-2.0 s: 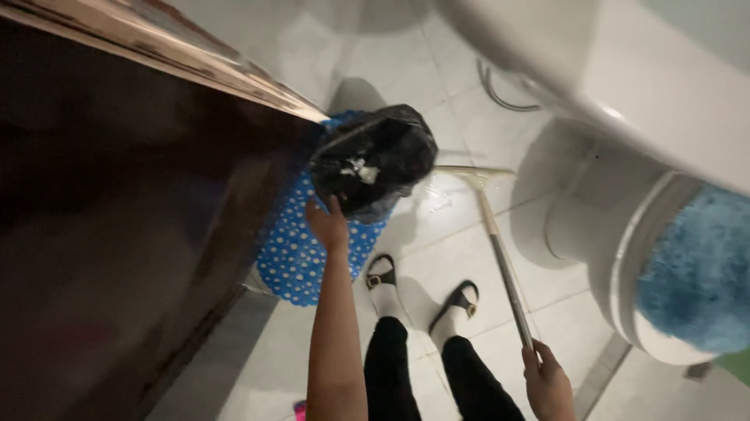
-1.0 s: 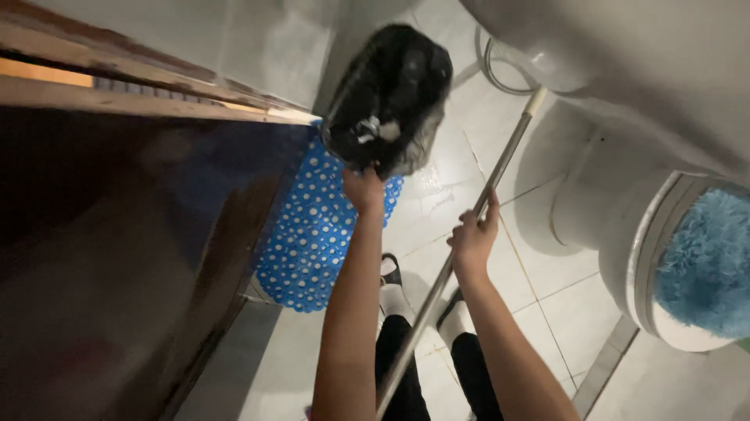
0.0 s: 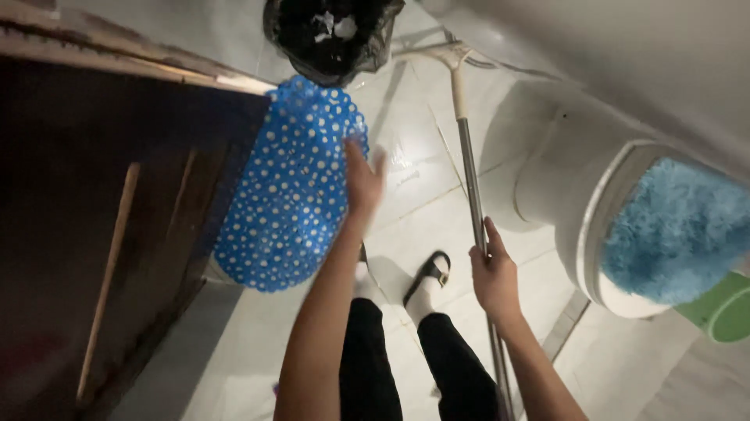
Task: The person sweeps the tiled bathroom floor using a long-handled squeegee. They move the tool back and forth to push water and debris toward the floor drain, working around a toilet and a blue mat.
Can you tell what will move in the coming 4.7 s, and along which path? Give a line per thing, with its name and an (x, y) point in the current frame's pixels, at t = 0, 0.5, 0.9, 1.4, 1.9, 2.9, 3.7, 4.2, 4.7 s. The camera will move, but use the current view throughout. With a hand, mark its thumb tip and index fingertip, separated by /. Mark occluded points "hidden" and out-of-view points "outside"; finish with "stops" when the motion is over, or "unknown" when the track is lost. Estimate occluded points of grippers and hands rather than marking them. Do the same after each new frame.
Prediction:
long-handled cream squeegee: (472, 193) (489, 268) (452, 203) (508, 325) (478, 254) (550, 330) (516, 326) (495, 391) (527, 363)
left hand: (383, 154)/(351, 142) (503, 280)/(496, 263) (466, 220)/(465, 215) (522, 351)/(521, 340) (482, 272)/(482, 266) (552, 341)/(545, 326) (504, 347)/(504, 341) (475, 409)/(478, 399) (528, 331)/(527, 319)
right hand: (475, 254)/(486, 221) (521, 332)/(516, 300) (491, 276)/(488, 250) (550, 405)/(545, 375) (517, 329)/(516, 304) (589, 411)/(583, 379) (534, 409)/(535, 384) outside (541, 388)/(554, 370)

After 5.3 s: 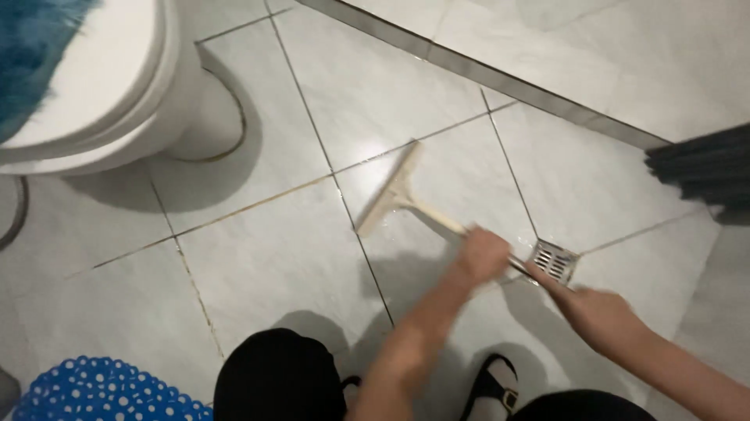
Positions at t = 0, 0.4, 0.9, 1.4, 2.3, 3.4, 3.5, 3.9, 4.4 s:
long-handled cream squeegee: (510, 261) (522, 220) (485, 219) (558, 250) (531, 266) (584, 311) (570, 301) (500, 291) (633, 342)
left hand: (497, 256)/(492, 254) (497, 213)/(502, 213) (466, 210)/(462, 212) (541, 242)/(543, 247) (501, 250)/(497, 229) (557, 289)/(547, 268) (532, 280)/(523, 263) (415, 271)/(396, 266) (604, 320)/(595, 303)
right hand: (551, 303)/(528, 262) (575, 269)/(540, 218) (523, 249)/(481, 212) (590, 280)/(569, 240) (561, 305)/(533, 268) (638, 363)/(589, 315) (619, 349)/(567, 301) (469, 301)/(428, 290) (699, 399)/(645, 344)

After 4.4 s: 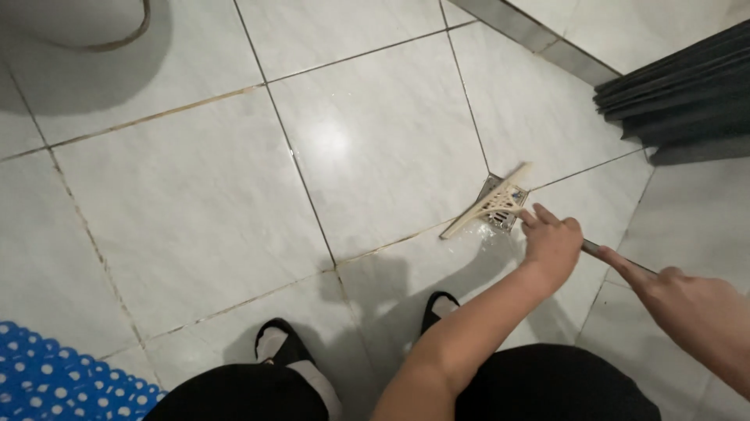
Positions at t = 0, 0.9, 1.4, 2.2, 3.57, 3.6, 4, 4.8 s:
long-handled cream squeegee: (589, 248) (566, 217) (519, 138) (552, 212) (490, 121) (498, 129) (559, 216) (548, 242)
left hand: (560, 234)/(552, 218) (537, 203)/(533, 186) (461, 56)/(464, 44) (516, 174)/(517, 170) (459, 34)/(459, 34) (464, 39)/(464, 38) (520, 170)/(522, 172) (511, 168)/(519, 151)
right hand: (653, 288)/(604, 241) (609, 254)/(582, 203) (509, 97)/(500, 59) (568, 208)/(572, 171) (468, 40)/(473, 25) (477, 46)/(481, 31) (579, 212)/(571, 194) (553, 239)/(554, 188)

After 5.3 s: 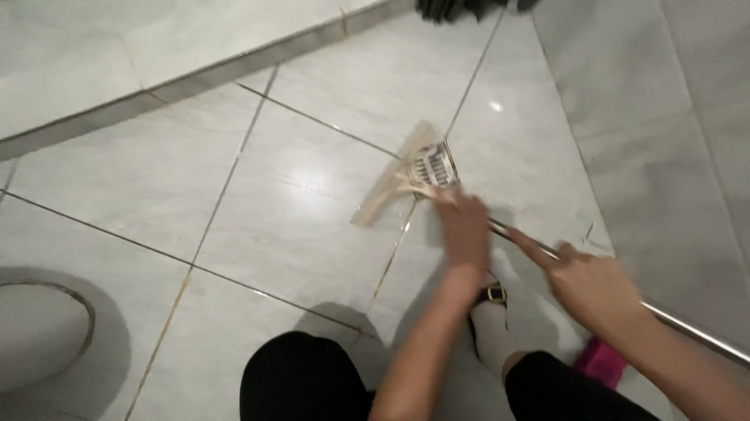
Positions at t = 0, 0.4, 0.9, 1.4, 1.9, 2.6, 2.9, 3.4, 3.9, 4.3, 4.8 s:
long-handled cream squeegee: (527, 243) (495, 261) (542, 257) (615, 377) (578, 325) (634, 326) (646, 307) (597, 274) (541, 243) (561, 193) (522, 266)
left hand: (469, 215)/(467, 209) (411, 232)/(402, 225) (511, 228)/(496, 224) (594, 340)/(576, 328) (532, 272)/(518, 257) (607, 298)/(597, 288) (608, 276)/(593, 272) (539, 245)/(532, 239) (417, 255)/(408, 253) (509, 181)/(496, 187) (421, 309)/(418, 311)
right hand: (553, 268)/(511, 226) (486, 268)/(436, 239) (611, 293)/(545, 244) outside/(633, 372) (584, 341)/(552, 295) (684, 373)/(653, 323) (690, 349)/(651, 296) (628, 304)/(584, 265) (481, 272)/(441, 272) (593, 211)/(528, 206) (468, 303)/(423, 309)

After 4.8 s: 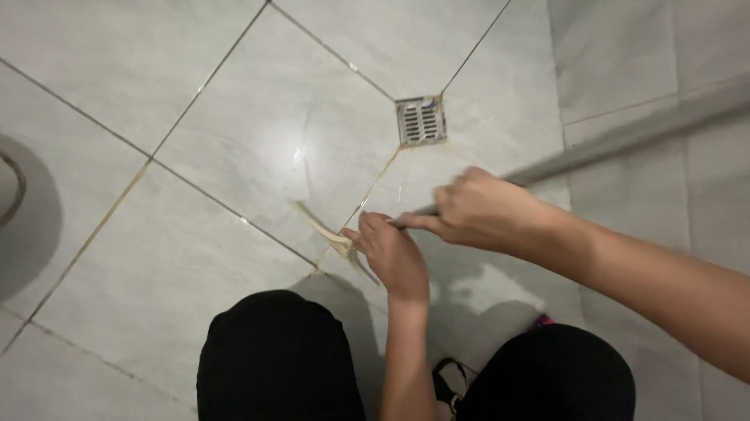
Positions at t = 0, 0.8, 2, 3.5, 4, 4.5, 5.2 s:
long-handled cream squeegee: (510, 184) (538, 124) (605, 237) (558, 220) (459, 174) (513, 139) outside
left hand: (397, 223)/(394, 223) (475, 143)/(473, 128) (558, 212)/(568, 197) (492, 184)/(502, 167) (435, 177)/(434, 165) (528, 157)/(529, 138) (218, 363)/(208, 330)
right hand: (449, 213)/(402, 213) (580, 121)/(496, 115) (620, 255)/(612, 230) (551, 217)/(537, 185) (476, 179)/(479, 173) (584, 161)/(591, 157) unknown

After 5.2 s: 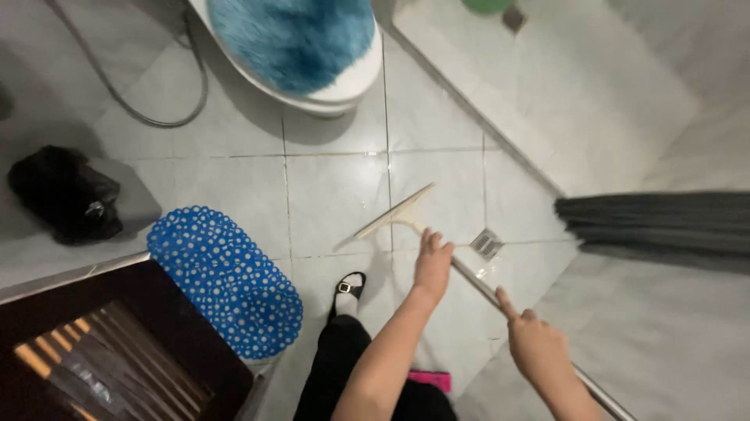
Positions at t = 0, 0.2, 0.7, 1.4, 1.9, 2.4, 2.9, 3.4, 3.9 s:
long-handled cream squeegee: (475, 281) (482, 309) (473, 336) (592, 149) outside outside outside outside outside
left hand: (445, 254)/(450, 247) (434, 271)/(438, 261) (329, 272)/(329, 263) (395, 265)/(415, 242) (346, 235)/(349, 204) (236, 163)/(174, 116) unknown
right hand: (522, 326)/(505, 285) (534, 362)/(518, 317) outside/(545, 377) unknown

